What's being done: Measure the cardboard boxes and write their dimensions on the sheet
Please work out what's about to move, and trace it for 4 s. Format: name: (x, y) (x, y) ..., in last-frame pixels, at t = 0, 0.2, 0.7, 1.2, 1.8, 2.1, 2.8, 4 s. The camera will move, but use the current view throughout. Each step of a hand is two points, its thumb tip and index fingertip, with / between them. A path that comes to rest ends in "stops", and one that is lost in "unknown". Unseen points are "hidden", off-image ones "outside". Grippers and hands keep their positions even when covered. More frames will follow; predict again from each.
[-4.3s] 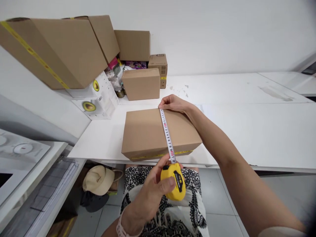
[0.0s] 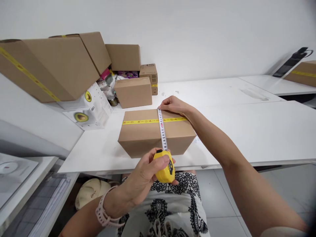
yellow tape measure: (164, 167) (165, 168) (175, 190) (186, 152) (181, 134) (182, 133) (179, 132) (179, 132)
black and clear pen: (200, 134) (200, 134) (200, 134) (194, 136) (237, 133) (225, 136) (219, 135) (219, 136)
left hand: (170, 157)/(170, 155) (172, 157)/(170, 156) (182, 213)/(171, 155) (188, 159)/(193, 137) (182, 136)/(184, 132) (183, 135)/(186, 130) (196, 146)/(201, 143) (196, 146)/(199, 143)
right hand: (158, 110)/(162, 112) (157, 110)/(162, 113) (206, 144)/(203, 142) (208, 132)/(201, 131) (218, 129)/(216, 131) (203, 133)/(205, 137) (203, 135)/(207, 139) (203, 136)/(207, 139)

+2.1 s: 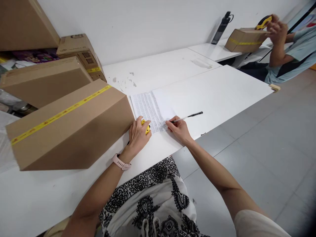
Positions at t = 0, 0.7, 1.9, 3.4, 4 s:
left hand: (147, 129)/(149, 122) (163, 137)/(167, 131) stops

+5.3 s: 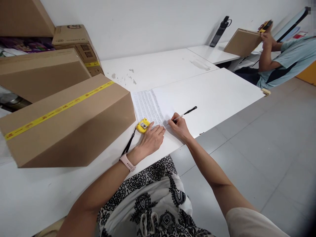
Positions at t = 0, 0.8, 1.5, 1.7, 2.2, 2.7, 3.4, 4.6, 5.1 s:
cardboard box with yellow tape: (68, 123) (68, 123) (68, 123) (68, 123) (68, 123) (68, 123) (88, 137) (112, 146) (111, 146)
yellow tape measure: (143, 126) (143, 126) (148, 128) (151, 150) (130, 221) (38, 199) (9, 199) outside (1, 193)
black and clear pen: (182, 115) (182, 115) (159, 135) stops
left hand: (164, 136)/(167, 130) (164, 136)/(166, 130) (151, 129)/(151, 118) (158, 156)/(151, 138) (137, 232)/(129, 197) (51, 207)/(44, 179) (4, 212)/(29, 181) outside/(36, 171) (2, 189)/(38, 165)
right hand: (170, 121)/(173, 123) (170, 120)/(174, 122) (176, 117)/(171, 108) (175, 119)/(172, 114) (141, 214)/(143, 202) (150, 117)/(150, 118) (137, 109)/(142, 114) (143, 114)/(145, 112) (141, 114)/(144, 112)

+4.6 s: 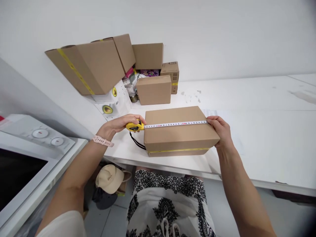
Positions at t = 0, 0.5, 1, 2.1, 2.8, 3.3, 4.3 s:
yellow tape measure: (134, 127) (134, 126) (138, 127) (214, 205) (213, 216) (164, 186) hidden
left hand: (140, 123)/(145, 124) (140, 123)/(146, 122) (141, 131)/(145, 121) (216, 207)/(214, 172) (221, 221)/(215, 178) (174, 198)/(171, 169) unknown
right hand: (207, 121)/(209, 121) (207, 120)/(208, 120) (209, 116)/(214, 120) (179, 110)/(182, 107) (179, 112)/(182, 108) (228, 115)/(234, 110) (216, 156)/(219, 142)

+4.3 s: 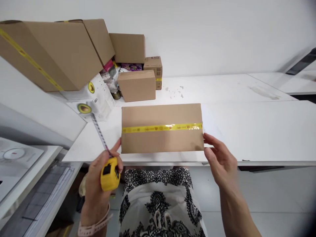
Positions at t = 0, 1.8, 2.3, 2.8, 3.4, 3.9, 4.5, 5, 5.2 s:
cardboard box with yellow tape: (162, 128) (144, 116) stops
yellow tape measure: hidden (186, 177) (179, 171) (179, 172) (184, 186) (192, 154) (178, 136) (175, 134) (175, 134)
black and clear pen: (202, 128) (202, 128) (202, 128) (202, 128) (202, 128) (202, 128) (247, 124) (246, 128) (245, 127)

